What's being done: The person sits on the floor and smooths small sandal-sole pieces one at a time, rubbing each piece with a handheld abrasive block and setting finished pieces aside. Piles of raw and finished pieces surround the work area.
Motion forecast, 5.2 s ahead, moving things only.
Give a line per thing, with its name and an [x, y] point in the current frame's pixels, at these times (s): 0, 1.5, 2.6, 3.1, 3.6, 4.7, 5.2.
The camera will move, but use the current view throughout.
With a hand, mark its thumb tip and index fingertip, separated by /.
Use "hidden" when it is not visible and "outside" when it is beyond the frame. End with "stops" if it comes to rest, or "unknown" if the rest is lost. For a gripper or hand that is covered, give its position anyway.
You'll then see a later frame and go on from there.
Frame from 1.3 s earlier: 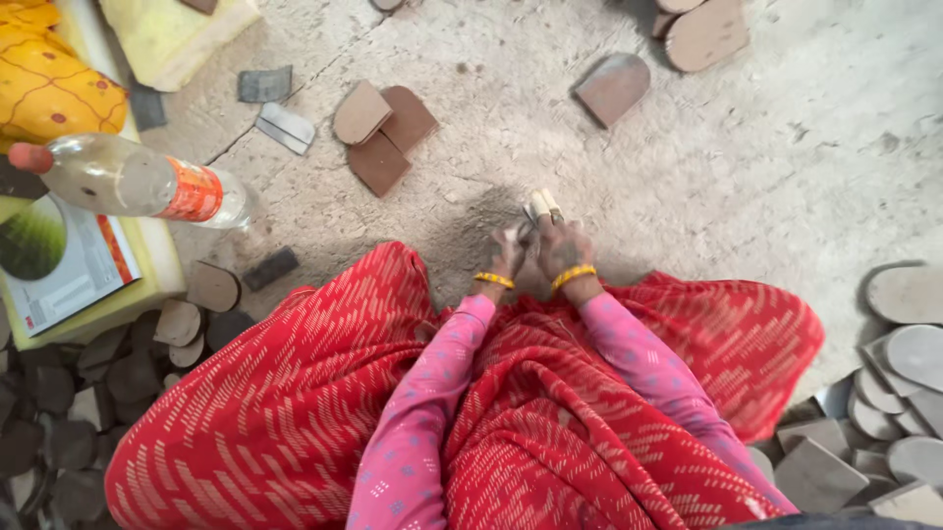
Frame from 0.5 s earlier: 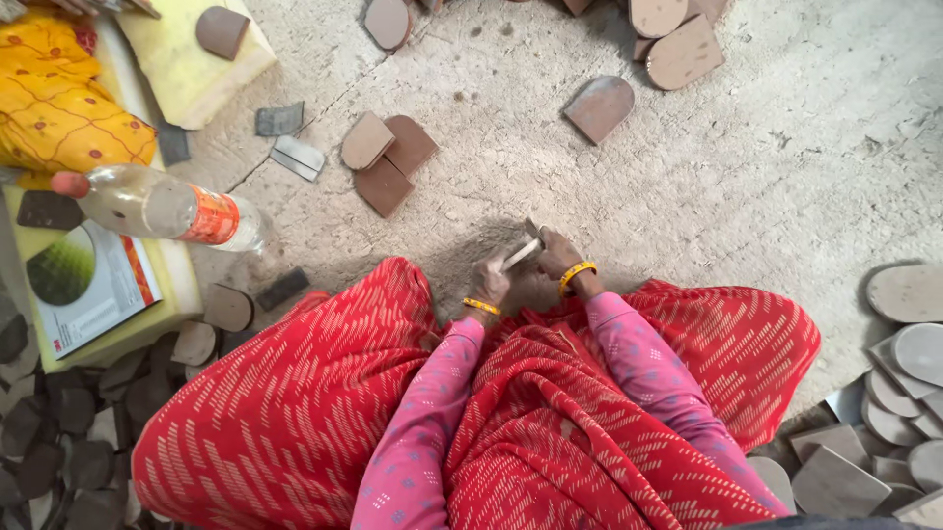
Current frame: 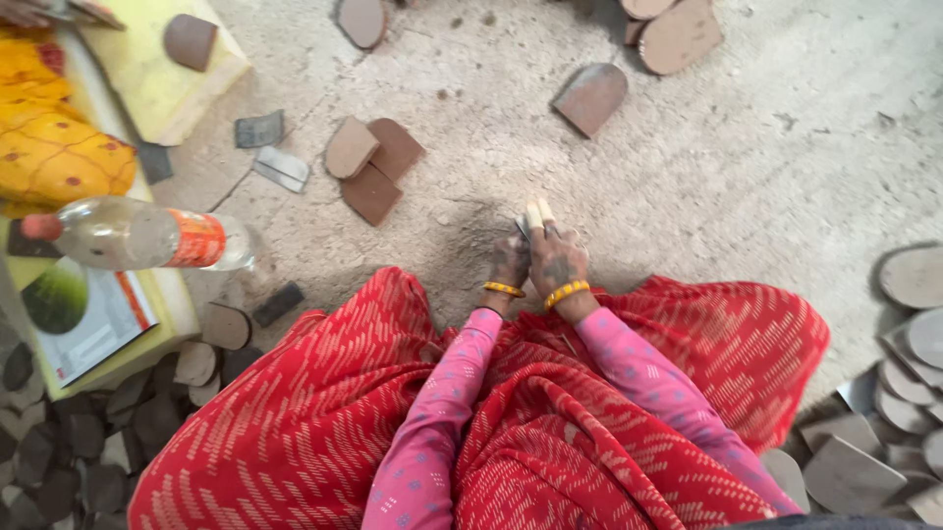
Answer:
thin grey-brown arched sole piece: [528, 253] [532, 256] [560, 233] [546, 245] [537, 248] [534, 245] [537, 239]
grey folded abrasive pad: [523, 225] [523, 239] [581, 204] [548, 226] [548, 223] [544, 208] [550, 213]
left hand: [537, 237]/[542, 228] [540, 230]/[538, 230] [547, 232]/[558, 215] [546, 235]/[557, 223] [538, 253]/[542, 233] [526, 247]/[537, 224] [528, 242]/[539, 222]
right hand: [535, 253]/[533, 215] [547, 253]/[539, 218] [582, 226]/[581, 201] [570, 247]/[572, 207] [542, 238]/[537, 202] [554, 226]/[555, 204] [564, 236]/[563, 226]

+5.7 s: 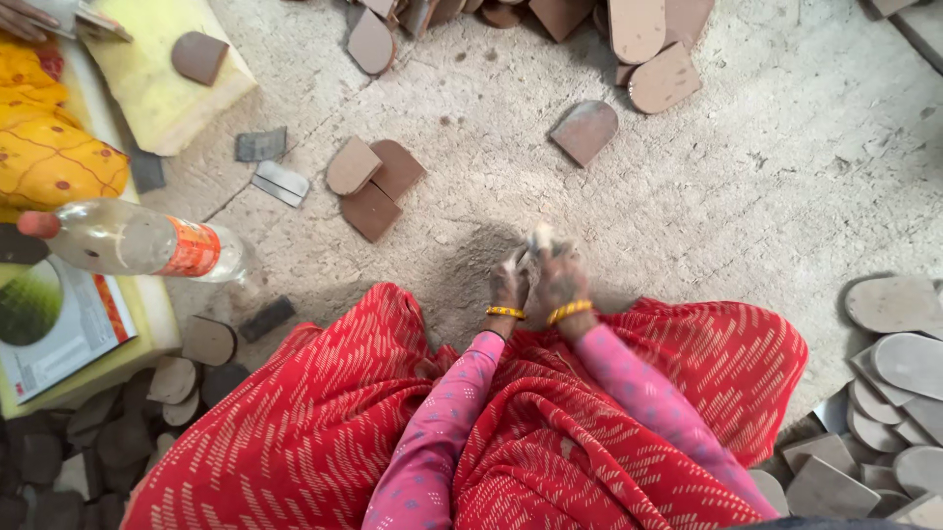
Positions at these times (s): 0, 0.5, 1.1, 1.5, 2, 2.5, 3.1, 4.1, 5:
thin grey-brown arched sole piece: [525, 265] [535, 249] [527, 259] [517, 269] [514, 269] [523, 259] [517, 261] [526, 256] [528, 254]
grey folded abrasive pad: [533, 250] [523, 271] [540, 235] [538, 240] [514, 260] [532, 233] [527, 245] [515, 274] [508, 268]
left hand: [528, 254]/[530, 243] [524, 254]/[526, 246] [522, 256]/[526, 240] [509, 265]/[517, 248] [515, 257]/[513, 249] [518, 262]/[523, 247] [518, 256]/[522, 243] [523, 263]/[525, 253] [528, 260]/[525, 264]
right hand: [552, 266]/[546, 238] [541, 282]/[539, 259] [545, 259]/[546, 249] [532, 255]/[534, 247] [522, 274]/[521, 255] [527, 249]/[537, 227] [536, 265]/[536, 250] [535, 289]/[533, 270] [529, 281]/[520, 253]

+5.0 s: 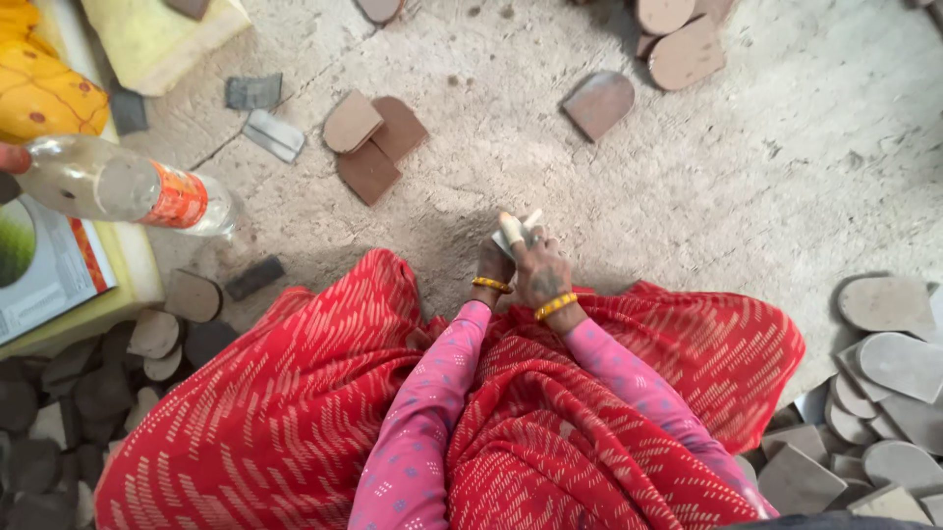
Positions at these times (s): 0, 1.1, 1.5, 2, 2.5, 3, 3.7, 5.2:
thin grey-brown arched sole piece: [526, 228] [518, 234] [523, 228] [530, 225] [530, 242] [524, 231] [514, 238] [565, 212]
grey folded abrasive pad: [505, 241] [532, 216] [547, 210] [549, 202] [545, 214] [538, 212] [527, 228] [594, 198]
left hand: [526, 234]/[523, 239] [520, 230]/[521, 221] [518, 236]/[517, 223] [536, 224]/[536, 209] [514, 241]/[517, 239] [516, 231]/[519, 229] [518, 239]/[513, 225] [571, 205]/[569, 175]
right hand: [526, 256]/[520, 227] [531, 240]/[538, 218] [549, 229]/[551, 215] [550, 212]/[547, 174] [545, 234]/[548, 224] [541, 239]/[544, 222] [537, 253]/[536, 231] [574, 206]/[589, 188]

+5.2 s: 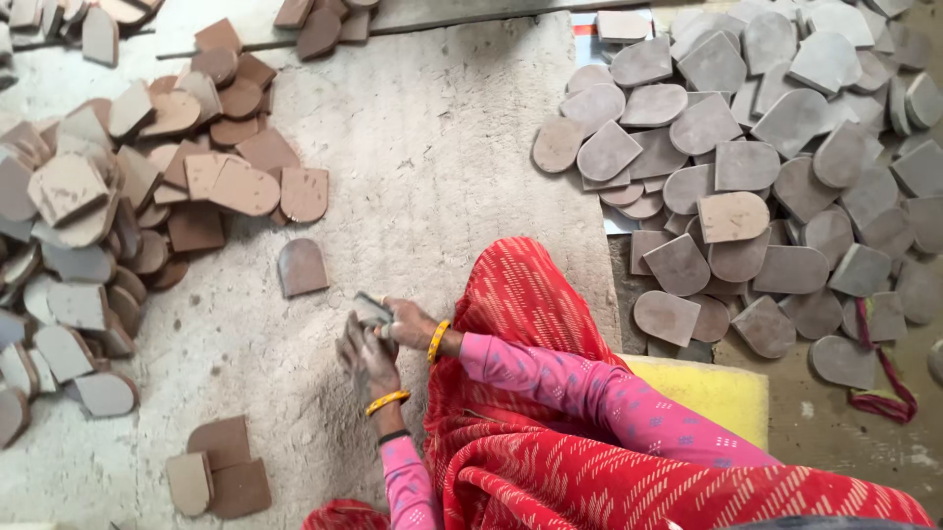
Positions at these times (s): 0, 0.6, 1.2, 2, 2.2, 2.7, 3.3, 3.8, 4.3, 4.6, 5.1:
thin grey-brown arched sole piece: [374, 336] [596, 127] hidden hidden hidden hidden hidden hidden hidden hidden hidden
grey folded abrasive pad: [373, 309] [601, 159] [394, 283] [398, 281] [382, 277] [375, 339] [377, 343] [371, 351] [378, 347] [353, 334] [362, 335]
brown arched sole piece with grey patch: [302, 268] [302, 268] [298, 267] [338, 346] [344, 354] [350, 350] [352, 347] [351, 346] [347, 347] [344, 353] [338, 350]
left hand: [371, 328]/[351, 314] [376, 355]/[373, 344] [349, 286]/[312, 281] [362, 351]/[357, 353] [361, 357]/[359, 358] [381, 353]/[384, 358] [394, 348]/[385, 355] [392, 348]/[381, 352] [391, 347]/[381, 355] [385, 345]/[373, 352] [376, 345]/[365, 354]
right hand: [368, 331]/[365, 308] [604, 148]/[595, 132] [380, 276]/[370, 296] [385, 277]/[390, 276] [390, 276]/[381, 265] [398, 344]/[380, 336] [395, 344]/[377, 338] [391, 349]/[362, 347] [394, 337]/[368, 341] [377, 337]/[363, 337] [380, 347]/[361, 336]

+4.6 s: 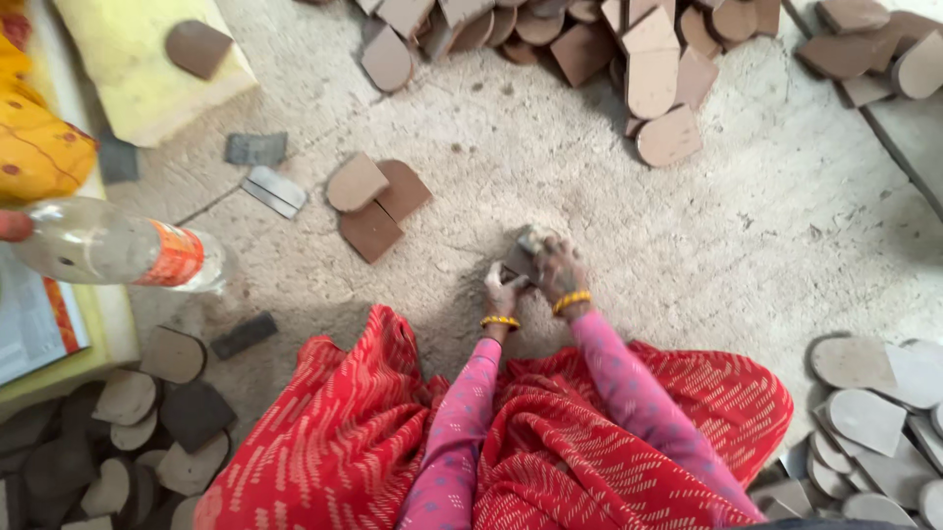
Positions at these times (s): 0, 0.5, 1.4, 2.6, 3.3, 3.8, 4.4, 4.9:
grey folded abrasive pad: [530, 241] [536, 252] [589, 266] [546, 254] [527, 274] [580, 259] stops
brown arched sole piece with grey patch: [530, 255] [536, 250] [535, 258] [535, 258] [535, 258] [535, 258] [535, 263] [571, 271]
left hand: [528, 272]/[515, 264] [527, 266]/[512, 258] [547, 256]/[553, 256] [525, 264]/[521, 243] [521, 263]/[517, 243] [502, 257]/[487, 243] [523, 272]/[501, 250] [559, 285]/[551, 269]
right hand: [540, 266]/[532, 252] [534, 274]/[534, 251] [601, 251]/[598, 244] [581, 238]/[583, 210] [519, 265]/[513, 252] [586, 243]/[580, 244] [589, 253]/[585, 253] [586, 254]/[581, 252]

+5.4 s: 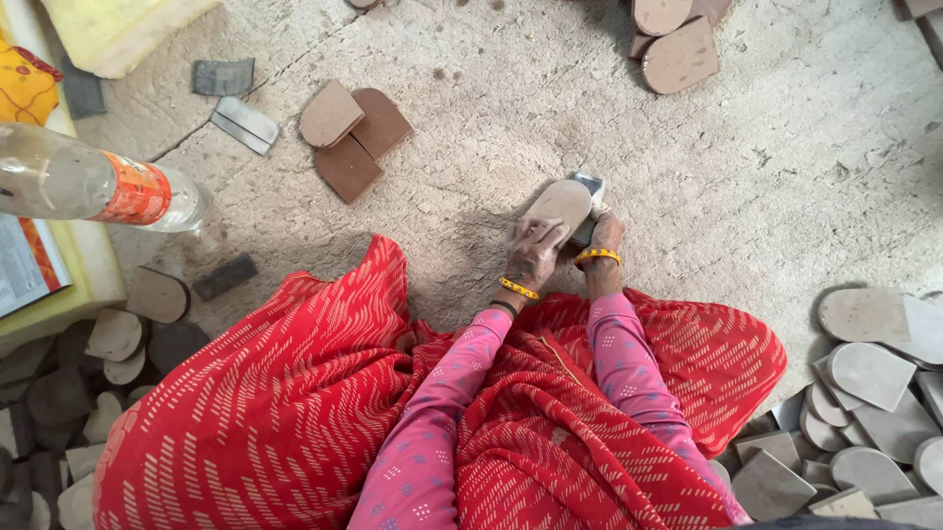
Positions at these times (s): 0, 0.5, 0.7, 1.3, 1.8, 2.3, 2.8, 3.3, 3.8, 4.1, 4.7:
grey folded abrasive pad: [588, 199] [583, 187] [546, 194] [534, 170] [525, 179] [536, 176] [533, 175] [532, 173] [561, 180] [551, 221] [557, 204]
brown arched sole piece with grey patch: [556, 213] [520, 200] [515, 201] [510, 187] [512, 193] [510, 191] [513, 193] [509, 193] [523, 198] [525, 194] [521, 186]
left hand: [557, 243]/[565, 227] [514, 201]/[499, 190] [529, 215]/[520, 198] [530, 210]/[518, 204] [531, 215]/[518, 214] [539, 219]/[522, 216] [536, 220]/[520, 218] [534, 219]/[521, 213] [537, 220]/[519, 218] [524, 212]/[520, 221] [526, 207]/[517, 213]
right hand: [592, 199]/[587, 199] [584, 190]/[591, 184] [553, 213]/[553, 203] [541, 191]/[537, 171] [535, 206]/[530, 186] [552, 199]/[543, 184] [546, 200]/[542, 186] [549, 200]/[542, 187] [562, 202]/[561, 188] [562, 243]/[559, 215] [559, 230]/[558, 211]

